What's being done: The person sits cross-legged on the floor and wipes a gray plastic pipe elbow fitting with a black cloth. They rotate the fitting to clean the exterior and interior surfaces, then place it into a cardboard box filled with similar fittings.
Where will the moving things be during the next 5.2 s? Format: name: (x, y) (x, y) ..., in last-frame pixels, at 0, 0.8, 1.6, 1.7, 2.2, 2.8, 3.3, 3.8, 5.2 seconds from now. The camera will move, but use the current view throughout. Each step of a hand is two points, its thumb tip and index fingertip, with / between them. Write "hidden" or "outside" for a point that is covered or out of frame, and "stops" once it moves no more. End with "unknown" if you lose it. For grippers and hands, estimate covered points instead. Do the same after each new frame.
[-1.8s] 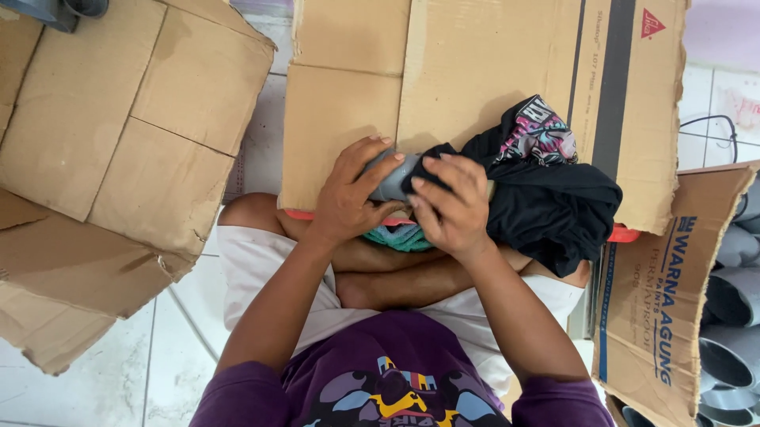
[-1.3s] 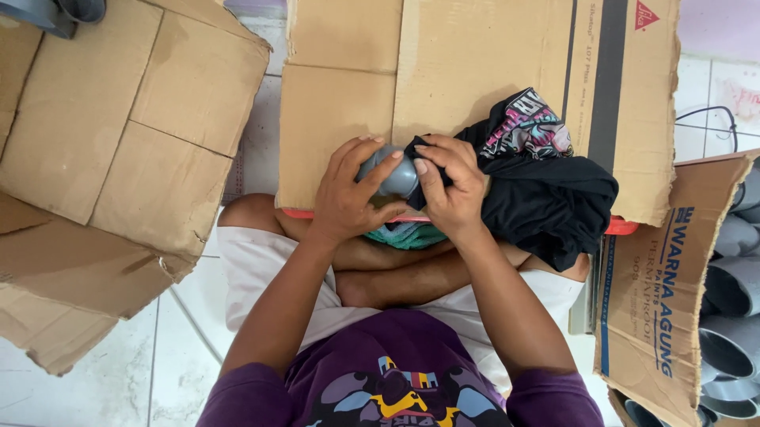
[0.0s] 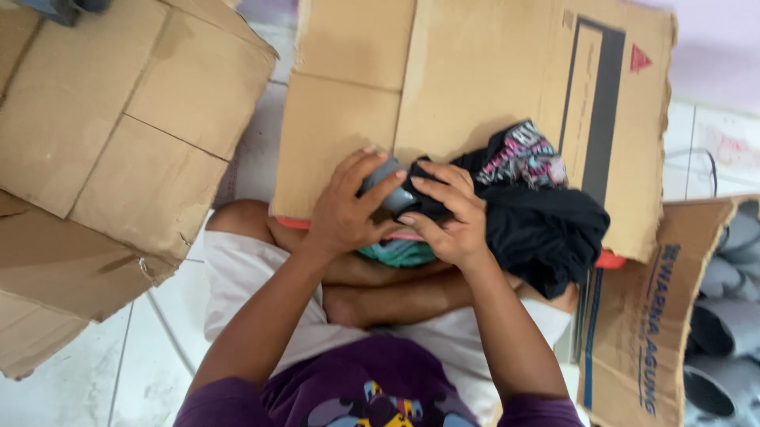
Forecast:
gray plastic pipe elbow: (389, 185) (387, 195) (383, 181) (381, 182) (381, 179) (383, 177) (378, 172) (376, 172) (395, 195)
black cloth with colorful print: (525, 211) (529, 222) (523, 217) (522, 218) (515, 211) (514, 208) (509, 205) (516, 208) (531, 218)
left hand: (414, 218)/(405, 173) (414, 215)/(396, 170) (406, 214)/(393, 167) (407, 212)/(394, 167) (406, 211)/(393, 166) (408, 208)/(391, 164) (408, 206)/(392, 162) (406, 211)/(390, 165) (398, 219)/(393, 173)
right hand: (401, 215)/(414, 181) (399, 201)/(406, 177) (413, 177)/(408, 164) (411, 177)/(406, 166) (418, 179)/(401, 161) (419, 182)/(407, 161) (405, 211)/(390, 195) (395, 239)/(387, 219) (446, 190)/(449, 180)

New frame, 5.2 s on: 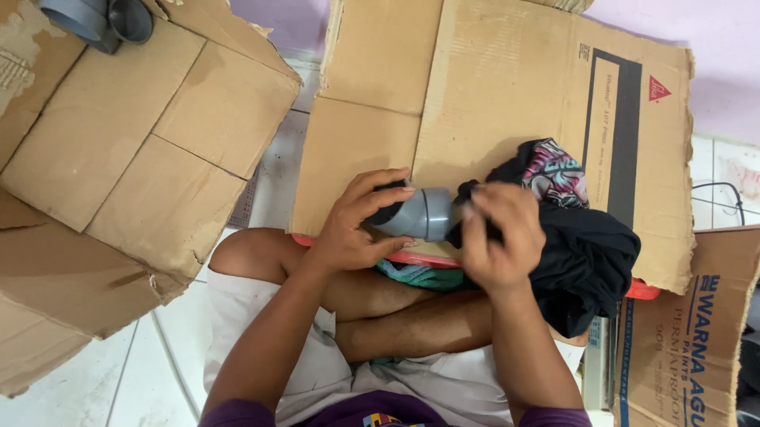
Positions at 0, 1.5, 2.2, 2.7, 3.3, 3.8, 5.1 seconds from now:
gray plastic pipe elbow: (414, 212) (403, 203) (391, 195) (401, 212) (393, 221) (394, 205) (397, 211)
left hand: (416, 239)/(413, 189) (425, 238)/(409, 200) (407, 227)/(413, 190) (382, 238)/(435, 168) (392, 239)/(404, 191) (385, 224)/(398, 195) (384, 241)/(415, 184)
right hand: (468, 208)/(471, 197) (452, 211)/(456, 185) (422, 228)/(409, 212) (419, 236)/(411, 234) (415, 254)/(398, 239) (415, 236)/(400, 219) (412, 239)/(404, 232)

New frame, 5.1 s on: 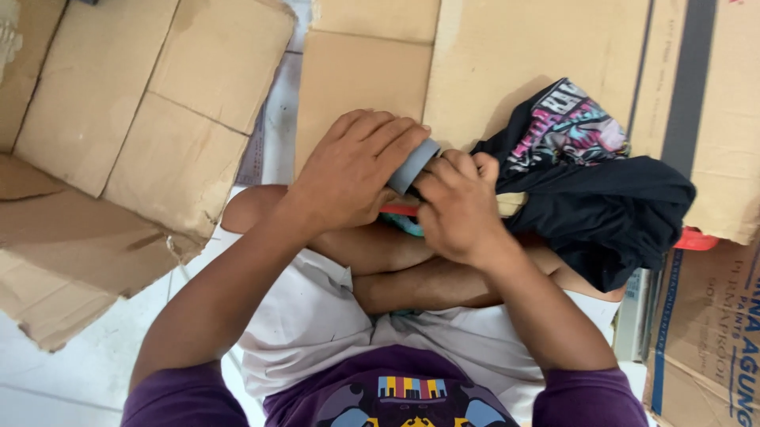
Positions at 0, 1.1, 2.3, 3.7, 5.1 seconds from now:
gray plastic pipe elbow: (407, 164) (419, 157) (396, 154) (392, 167) (394, 163)
black cloth with colorful print: (588, 190) (582, 195) (545, 209) (571, 184) (569, 193)
left hand: (395, 197)/(426, 131) (423, 181)/(421, 123) (398, 161)/(381, 121) (409, 189)/(403, 130) (423, 188)/(408, 130)
right hand: (425, 194)/(416, 186) (434, 193)/(451, 153) (420, 220)/(400, 206) (448, 158)/(449, 174) (438, 172)/(448, 148)

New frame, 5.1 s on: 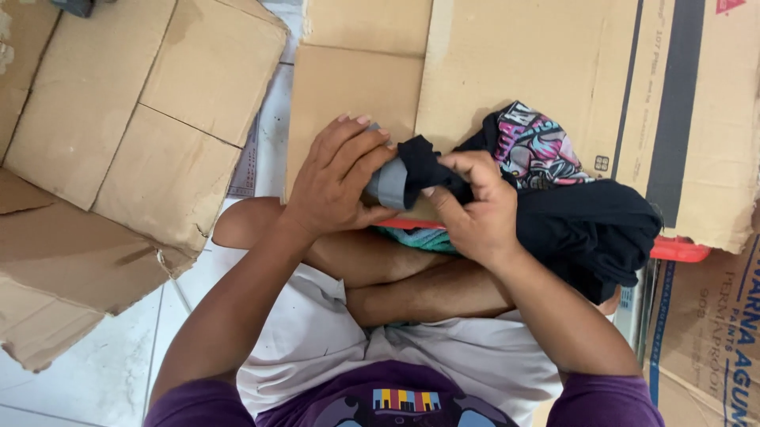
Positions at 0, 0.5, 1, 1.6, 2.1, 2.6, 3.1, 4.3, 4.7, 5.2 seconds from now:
gray plastic pipe elbow: (384, 178) (378, 177) (391, 188) (390, 177) (386, 173) (383, 165) (380, 144) (392, 143) (389, 157) (388, 165)
black cloth with colorful print: (558, 208) (549, 210) (561, 212) (560, 210) (561, 207) (552, 209) (556, 216) (578, 219) (590, 227) (560, 220)
left hand: (412, 203)/(397, 145) (409, 211)/(390, 143) (415, 211)/(405, 156) (414, 204)/(401, 148) (411, 205)/(391, 136) (410, 199)/(388, 140) (406, 197)/(388, 147) (386, 184)/(412, 142) (383, 186)/(401, 134) (395, 193)/(393, 131)
right hand: (428, 186)/(438, 163) (406, 199)/(411, 171) (420, 201)/(416, 201) (424, 211)/(413, 188) (457, 177)/(474, 169) (453, 179)/(441, 176) (427, 183)/(408, 166) (429, 214)/(449, 157) (467, 187)/(486, 157) (424, 196)/(453, 165)

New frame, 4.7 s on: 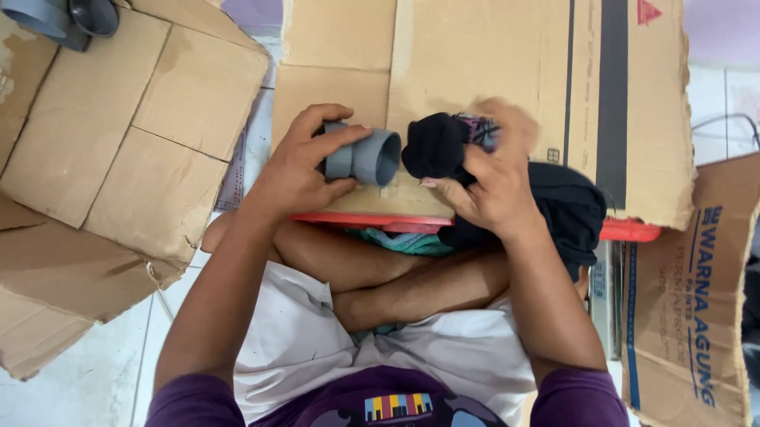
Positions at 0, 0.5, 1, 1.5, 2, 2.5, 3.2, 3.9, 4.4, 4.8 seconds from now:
gray plastic pipe elbow: (361, 154) (360, 162) (361, 161) (359, 155) (387, 163) (375, 158) (390, 168) (386, 165) (373, 183) (382, 183)
black cloth with colorful print: (534, 199) (511, 197) (511, 196) (509, 194) (513, 205) (511, 208) (515, 206) (511, 211) (514, 211) (507, 211)
left hand: (358, 183)/(369, 132) (369, 187)/(363, 131) (367, 186)/(363, 139) (367, 188)/(346, 111) (390, 189)/(384, 160) (364, 173)/(350, 123) (378, 202)/(366, 136) (376, 179)/(361, 154) (356, 210)/(369, 150) (361, 208)/(378, 170)
right hand: (429, 173)/(442, 146) (392, 186)/(416, 157) (408, 178)/(393, 166) (422, 187)/(407, 151) (423, 178)/(424, 167) (413, 178)/(411, 169) (421, 178)/(423, 172) (437, 183)/(438, 169) (427, 183)/(415, 186) (417, 183)/(415, 164)

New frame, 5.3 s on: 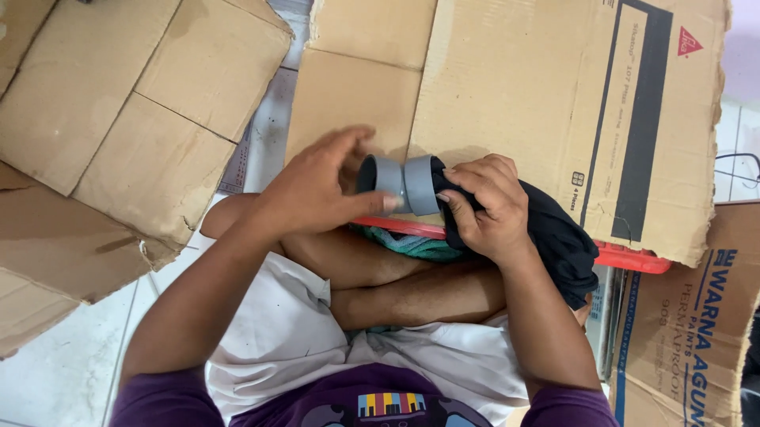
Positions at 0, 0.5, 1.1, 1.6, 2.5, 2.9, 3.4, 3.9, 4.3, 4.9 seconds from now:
gray plastic pipe elbow: (399, 185) (408, 183) (398, 181) (403, 175) (409, 186) (406, 190) (294, 148) (384, 211) (449, 228) (396, 155)
black cloth with colorful print: (539, 235) (540, 238) (539, 237) (541, 237) (541, 241) (541, 240) (489, 191) (523, 208) stops
left hand: (399, 216)/(377, 139) (389, 202)/(395, 170) (394, 214)/(388, 150) (400, 218)/(396, 133) (391, 231)/(391, 140) (384, 211)/(403, 162) (300, 193)/(271, 117) (353, 191)/(370, 180) (422, 292)/(422, 196) (401, 195)/(363, 144)
right hand: (440, 190)/(445, 176) (440, 194)/(451, 178) (439, 190)/(447, 179) (438, 192)/(453, 182) (442, 197)/(459, 190) (447, 195)/(458, 179) (464, 153)/(460, 131) (388, 257)/(413, 187) (450, 261)/(499, 202) (437, 198)/(449, 146)

